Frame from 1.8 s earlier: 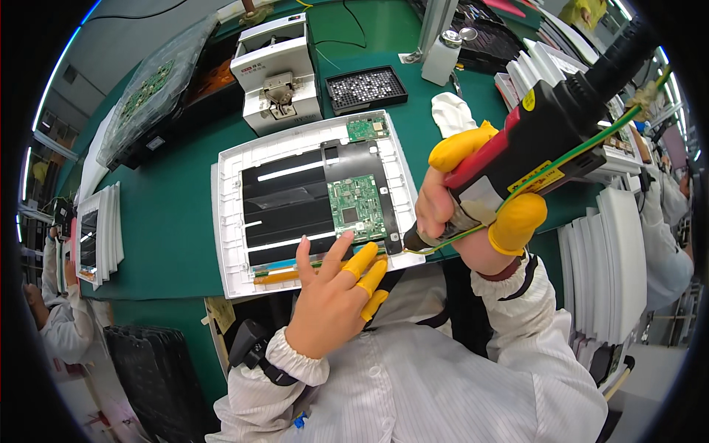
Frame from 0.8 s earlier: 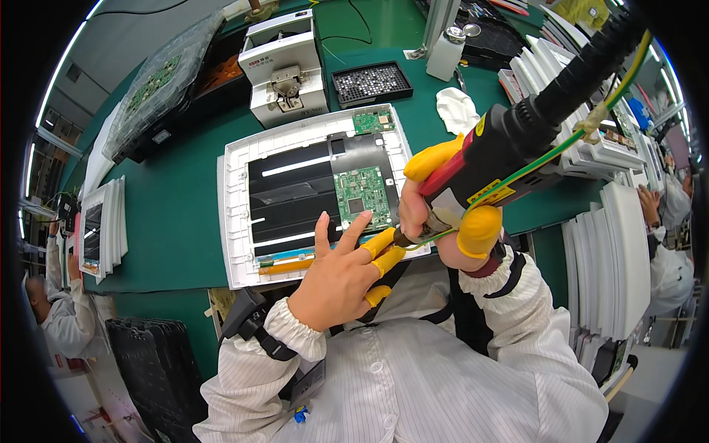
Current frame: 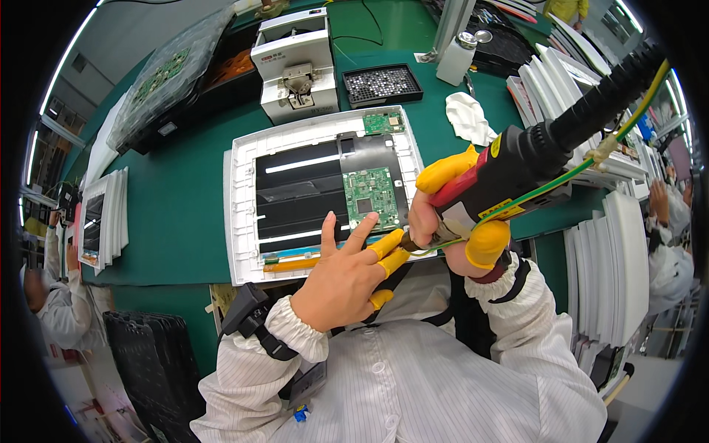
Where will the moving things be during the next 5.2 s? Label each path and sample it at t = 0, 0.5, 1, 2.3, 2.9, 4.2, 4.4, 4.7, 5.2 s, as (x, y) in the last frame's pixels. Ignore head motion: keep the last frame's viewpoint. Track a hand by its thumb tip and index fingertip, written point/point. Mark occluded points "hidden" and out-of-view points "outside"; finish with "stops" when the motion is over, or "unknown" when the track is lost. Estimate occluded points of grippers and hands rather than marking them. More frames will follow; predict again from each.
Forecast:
red and black electric screwdriver: (501, 179) (523, 162) (549, 166) (560, 171) (498, 169) (500, 198) (486, 175) (490, 178) (501, 196)
left hand: (378, 296)/(376, 278) (393, 277)/(392, 256) (398, 252)/(396, 241) (393, 253)/(396, 236) (388, 278)/(385, 249) (373, 263)/(377, 255) (374, 265)/(377, 257) stops
right hand: (489, 202)/(422, 217) (523, 211)/(447, 157) (565, 195)/(471, 146) (571, 207)/(465, 147) (481, 222)/(422, 165) (537, 229)/(427, 179) (530, 214)/(420, 161) (528, 216)/(421, 165) (515, 222)/(435, 199)

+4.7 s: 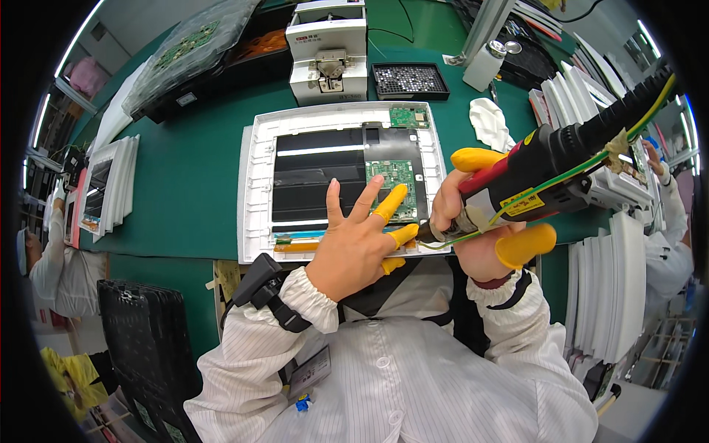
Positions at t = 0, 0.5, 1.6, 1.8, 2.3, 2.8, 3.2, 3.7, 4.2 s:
red and black electric screwdriver: (518, 179) (524, 199) (530, 111) (525, 113) (516, 121) (513, 120) stops
left hand: (386, 256)/(390, 248) (385, 260)/(385, 251) (412, 263)/(416, 225) (414, 263)/(418, 225) (406, 259)/(407, 234) stops
right hand: (551, 218)/(453, 159) (537, 224)/(460, 195) (578, 152)/(476, 92) (569, 157)/(465, 97) (562, 160)/(455, 104) unknown

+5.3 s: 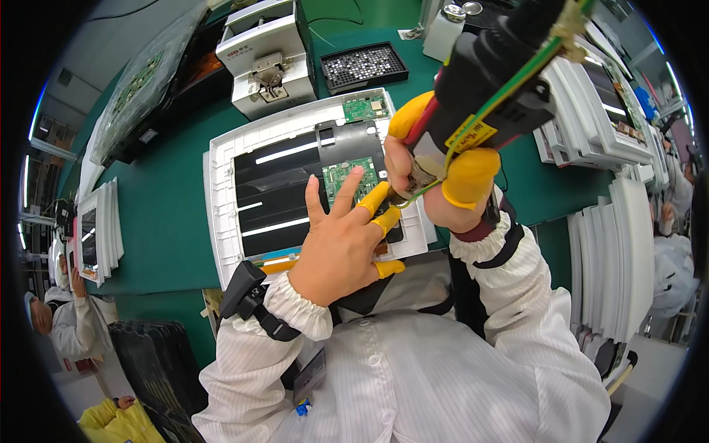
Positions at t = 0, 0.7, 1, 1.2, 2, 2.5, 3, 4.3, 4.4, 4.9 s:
red and black electric screwdriver: (471, 111) outside outside outside outside outside (457, 148) (410, 180) (409, 184) (383, 201)
left hand: (384, 258)/(381, 231) (221, 231)/(206, 205) (209, 220)/(200, 206) (212, 221)/(203, 208) (210, 220)/(201, 208) (205, 220)/(200, 211) (321, 282)/(314, 263) (338, 243)/(338, 224) stops
right hand: (450, 154)/(388, 123) outside outside outside outside/(226, 9) outside/(274, 6) (518, 165)/(341, 146) (401, 224)/(340, 185) (405, 232)/(337, 193) (386, 267)/(319, 212)

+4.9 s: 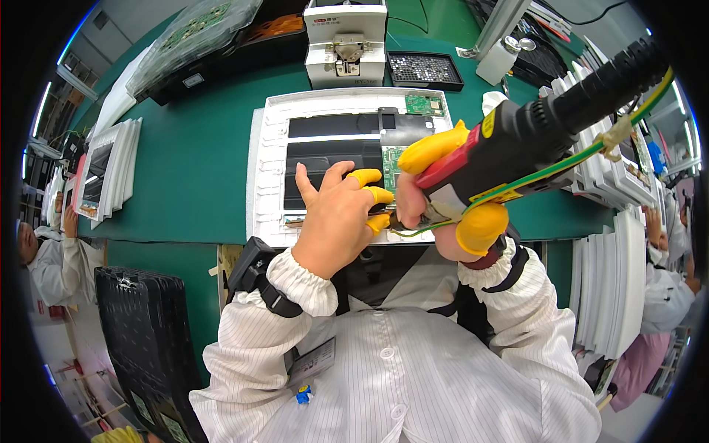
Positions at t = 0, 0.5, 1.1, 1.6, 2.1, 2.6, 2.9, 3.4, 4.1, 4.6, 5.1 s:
red and black electric screwdriver: (487, 164) (494, 177) (518, 178) (534, 169) (497, 156) (505, 142) (516, 128) (485, 165) (644, 172) (571, 137) (457, 143)
right hand: (497, 208)/(408, 171) (407, 231)/(415, 157) (437, 214)/(412, 145) (521, 202)/(397, 133) (415, 202)/(403, 150) (444, 193)/(393, 136) (470, 182)/(391, 141) (432, 234)/(412, 165) (557, 144)/(484, 100) (559, 167)/(428, 118) (560, 199)/(429, 122)

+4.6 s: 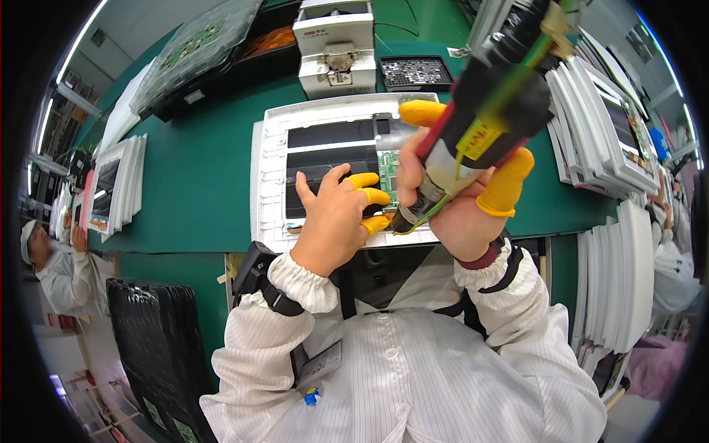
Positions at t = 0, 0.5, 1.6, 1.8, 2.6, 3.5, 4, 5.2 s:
red and black electric screwdriver: (479, 124) (429, 144) (360, 168) (391, 147) (539, 37) (511, 24) stops
white wiping cloth: (495, 110) (495, 110) (495, 110) (495, 110) (495, 110) (495, 110) (495, 110) (538, 113)
left hand: (378, 222)/(378, 203) (380, 218)/(380, 203) (375, 219)/(383, 204) (377, 221)/(382, 204) (303, 223)/(302, 199) (250, 187)/(245, 169) (241, 173)/(239, 160) (243, 178)/(242, 164)
right hand: (543, 160)/(411, 122) (547, 192)/(414, 126) (478, 213)/(399, 153) (513, 178)/(412, 125) (494, 62)/(508, 57) (495, 155)/(513, 129) (519, 115)/(526, 112) (545, 80)/(539, 82)

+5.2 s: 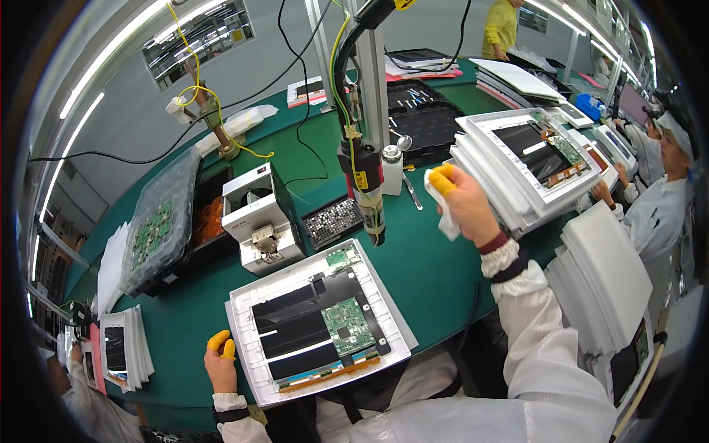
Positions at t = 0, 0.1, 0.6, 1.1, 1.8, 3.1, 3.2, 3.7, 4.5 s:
white wiping cloth: (443, 208) (418, 163) hidden hidden (482, 261) (361, 362) (362, 362) (353, 368) (366, 360)
left hand: (231, 344)/(227, 333) (232, 345)/(227, 334) (233, 347)/(228, 336) (232, 347)/(228, 338) (310, 412)/(305, 392) (344, 391)/(360, 370) (345, 391)/(361, 371) (347, 392)/(362, 372) (358, 387)/(373, 368)
right hand: (437, 175)/(433, 179) (416, 165)/(416, 160) (403, 157)/(396, 150) (397, 158)/(396, 154) (479, 236)/(472, 227) (379, 362)/(368, 362) (378, 363)/(368, 362) (377, 367)/(369, 365) (389, 360)/(382, 357)

